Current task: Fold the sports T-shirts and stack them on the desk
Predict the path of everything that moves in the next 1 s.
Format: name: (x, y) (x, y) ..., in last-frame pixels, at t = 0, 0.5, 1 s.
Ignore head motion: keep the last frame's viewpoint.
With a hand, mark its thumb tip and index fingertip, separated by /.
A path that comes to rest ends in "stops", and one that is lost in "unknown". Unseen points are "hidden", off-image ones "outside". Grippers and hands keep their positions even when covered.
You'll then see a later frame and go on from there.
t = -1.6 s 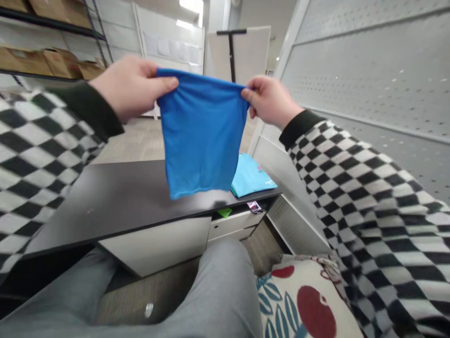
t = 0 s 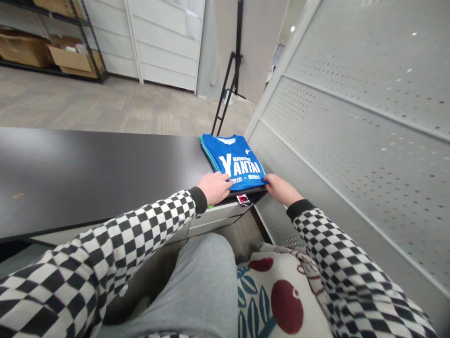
left hand: (229, 189)/(231, 186) (233, 194)/(229, 191) (224, 164)/(222, 153)
right hand: (267, 184)/(263, 182) (269, 186)/(265, 187) (240, 164)/(243, 155)

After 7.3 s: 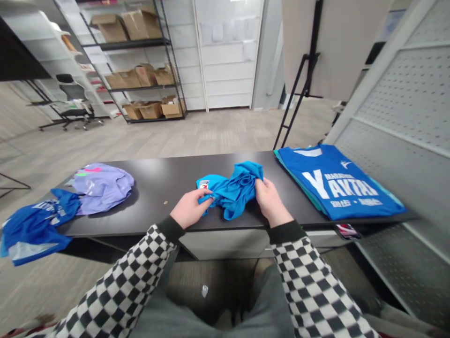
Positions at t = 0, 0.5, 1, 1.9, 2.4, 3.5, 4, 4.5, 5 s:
bright cyan-blue Dalian Marathon T-shirt: (232, 190) (223, 192) (208, 190) (226, 204) (215, 210) (189, 212) (111, 274) (204, 228) (215, 209)
left hand: (212, 199)/(212, 194) (195, 192)/(189, 175) (177, 167)/(178, 171) (198, 198)/(198, 190) (201, 200)/(196, 193) (147, 183)/(151, 164) unknown
right hand: (252, 178)/(251, 185) (264, 178)/(277, 162) (240, 200)/(242, 199) unknown

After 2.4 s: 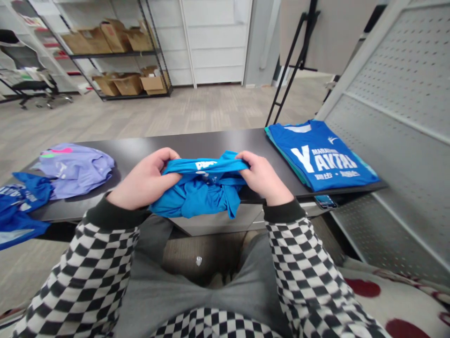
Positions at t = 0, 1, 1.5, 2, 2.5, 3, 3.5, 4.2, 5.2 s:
bright cyan-blue Dalian Marathon T-shirt: (202, 186) (174, 187) (86, 250) (191, 203) (205, 188) (204, 182) stops
left hand: (187, 175)/(182, 169) (123, 158)/(125, 137) unknown
right hand: (235, 167)/(233, 167) (232, 210)/(230, 188) (206, 206)/(201, 208) (258, 132)/(260, 143) (231, 143)/(240, 147) (223, 131)/(232, 135) (230, 138)/(231, 134) (237, 140)/(236, 136) (237, 148)/(235, 139)

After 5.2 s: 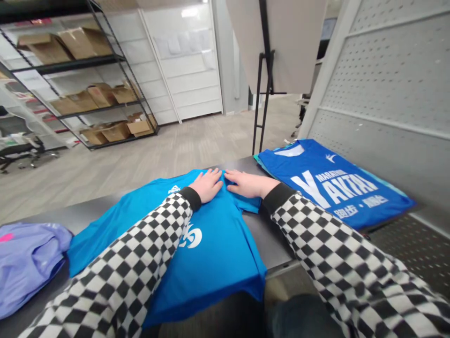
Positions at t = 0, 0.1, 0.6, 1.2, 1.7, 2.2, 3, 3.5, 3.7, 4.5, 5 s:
bright cyan-blue Dalian Marathon T-shirt: (193, 239) (193, 240) (195, 235) (196, 231) (203, 230) (201, 232) (191, 235) stops
left hand: (221, 182)/(221, 172) (226, 183)/(224, 171) (234, 184)/(225, 169) (87, 223)/(92, 218) (94, 229)/(98, 217) (106, 228)/(108, 214) (147, 197)/(148, 186) (166, 192)/(162, 180) (168, 190)/(163, 180) (199, 184)/(194, 173) (213, 181)/(208, 169)
right hand: (227, 186)/(223, 175) (228, 191)/(226, 174) (229, 189)/(236, 170) (234, 186)/(240, 168) (235, 185)/(241, 168) (234, 186)/(240, 168) (218, 179)/(221, 165) (211, 190)/(214, 173) (211, 190)/(214, 173) (212, 187)/(215, 171) (217, 185)/(220, 169)

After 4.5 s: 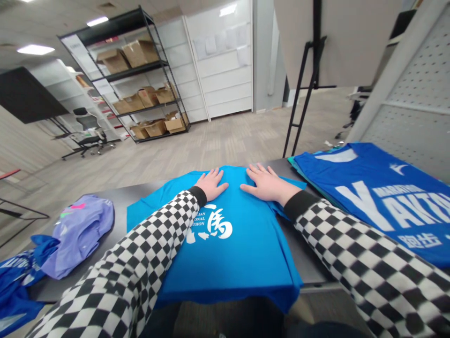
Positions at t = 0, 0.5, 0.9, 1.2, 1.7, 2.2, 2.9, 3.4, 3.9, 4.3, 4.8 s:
bright cyan-blue Dalian Marathon T-shirt: (214, 232) (217, 231) (218, 233) (217, 233) (217, 238) (222, 242) (210, 224) (210, 224) (214, 221) (223, 222) (219, 221)
left hand: (228, 182)/(223, 170) (241, 180)/(236, 168) (257, 184)/(253, 171) (259, 182)/(256, 170) (282, 198)/(276, 178) (300, 204)/(293, 181) (229, 196)/(231, 183) (109, 308)/(113, 304) (114, 290)/(120, 293) (115, 294)/(118, 293) (113, 295)/(115, 293)
right hand: (240, 186)/(245, 171) (246, 184)/(250, 169) (268, 182)/(266, 172) (270, 174)/(269, 169) (275, 158)/(272, 159) (289, 142)/(285, 138) (275, 151)/(271, 151) (319, 276)/(326, 288) (292, 289)/(300, 288) (304, 284)/(307, 278) (316, 277)/(316, 277)

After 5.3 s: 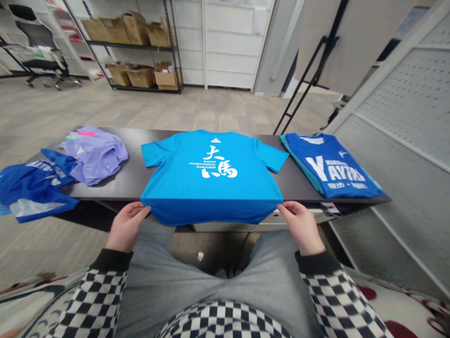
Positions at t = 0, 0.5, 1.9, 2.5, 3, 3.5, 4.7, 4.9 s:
bright cyan-blue Dalian Marathon T-shirt: (213, 176) (216, 176) (221, 179) (213, 179) (222, 182) (224, 187) (245, 178) (246, 177)
left hand: (152, 206)/(145, 205) (169, 217)/(164, 216) (144, 152)/(142, 151) (150, 138)/(149, 137) (228, 129)/(226, 126) (204, 122)/(207, 126) (198, 137)/(200, 135) (198, 137)/(200, 135)
right hand: (277, 203)/(280, 207) (270, 210)/(271, 216) (232, 258)/(229, 258) (232, 252)/(231, 250) (232, 251)/(231, 250) (233, 257)/(230, 256) (179, 193)/(184, 197) (186, 193)/(186, 188)

